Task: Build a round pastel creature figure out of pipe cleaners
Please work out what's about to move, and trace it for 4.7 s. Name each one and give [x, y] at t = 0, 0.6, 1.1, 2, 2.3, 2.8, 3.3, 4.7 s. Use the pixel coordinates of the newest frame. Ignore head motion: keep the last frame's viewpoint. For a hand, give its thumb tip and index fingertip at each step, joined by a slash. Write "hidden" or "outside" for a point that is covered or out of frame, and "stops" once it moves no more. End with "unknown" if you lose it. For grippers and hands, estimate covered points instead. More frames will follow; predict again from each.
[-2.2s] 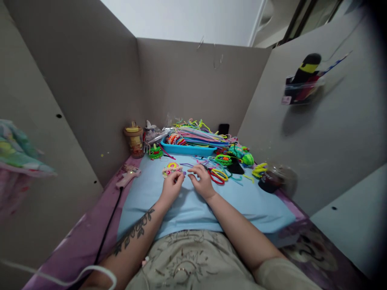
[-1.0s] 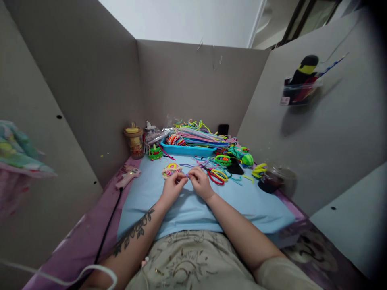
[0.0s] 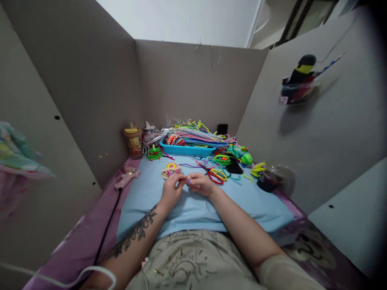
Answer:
right hand: [189, 183]/[191, 184] [190, 183]/[191, 183] [186, 176]/[188, 177] [188, 175]/[189, 176] [188, 178]/[189, 179] [191, 182]/[190, 182] [189, 181]/[191, 179] [187, 178]/[182, 177]

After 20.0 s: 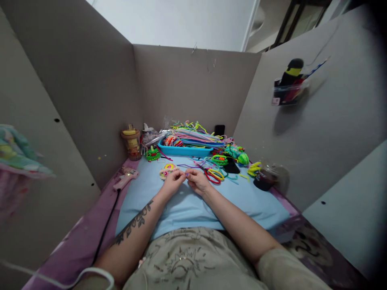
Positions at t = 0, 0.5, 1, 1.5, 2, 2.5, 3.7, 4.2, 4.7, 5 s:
small purple pipe cleaner piece: [187, 175] [185, 174] [185, 174] [184, 175] [185, 173] [187, 173] [184, 174] [184, 173] [181, 170] [152, 160]
left hand: [187, 174]/[185, 179] [184, 175]/[183, 180] [185, 175]/[183, 179] [185, 174]/[183, 177] [185, 176]/[188, 173] [184, 176]/[189, 173] [185, 175]/[181, 185] [184, 174]/[181, 184] [177, 170]/[180, 173] [150, 160]/[155, 159]

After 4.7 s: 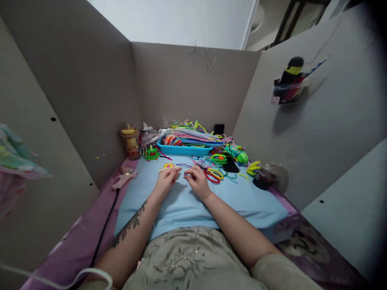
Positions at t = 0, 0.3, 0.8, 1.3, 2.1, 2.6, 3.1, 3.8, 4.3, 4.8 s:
small purple pipe cleaner piece: [180, 169] [151, 160] [176, 172] [167, 168] [162, 168] [161, 167] [166, 170] [174, 173] stops
long purple pipe cleaner: [183, 164] [183, 164] [183, 164] [183, 164] [185, 150] [240, 117] [177, 165] [177, 172] stops
left hand: [176, 170]/[180, 173] [149, 160]/[154, 158] [176, 180]/[178, 172] [167, 170]/[170, 168] [162, 167]/[161, 167] [162, 167]/[161, 165] [170, 171]/[169, 169] [175, 177]/[175, 175] stops
right hand: [185, 176]/[184, 175] [186, 176]/[185, 177] [177, 173]/[177, 177] [188, 164]/[182, 170] [187, 156]/[185, 158] [225, 126]/[222, 123] [186, 168]/[183, 168] [177, 177]/[173, 171] [177, 177]/[174, 178] [180, 176]/[176, 178]

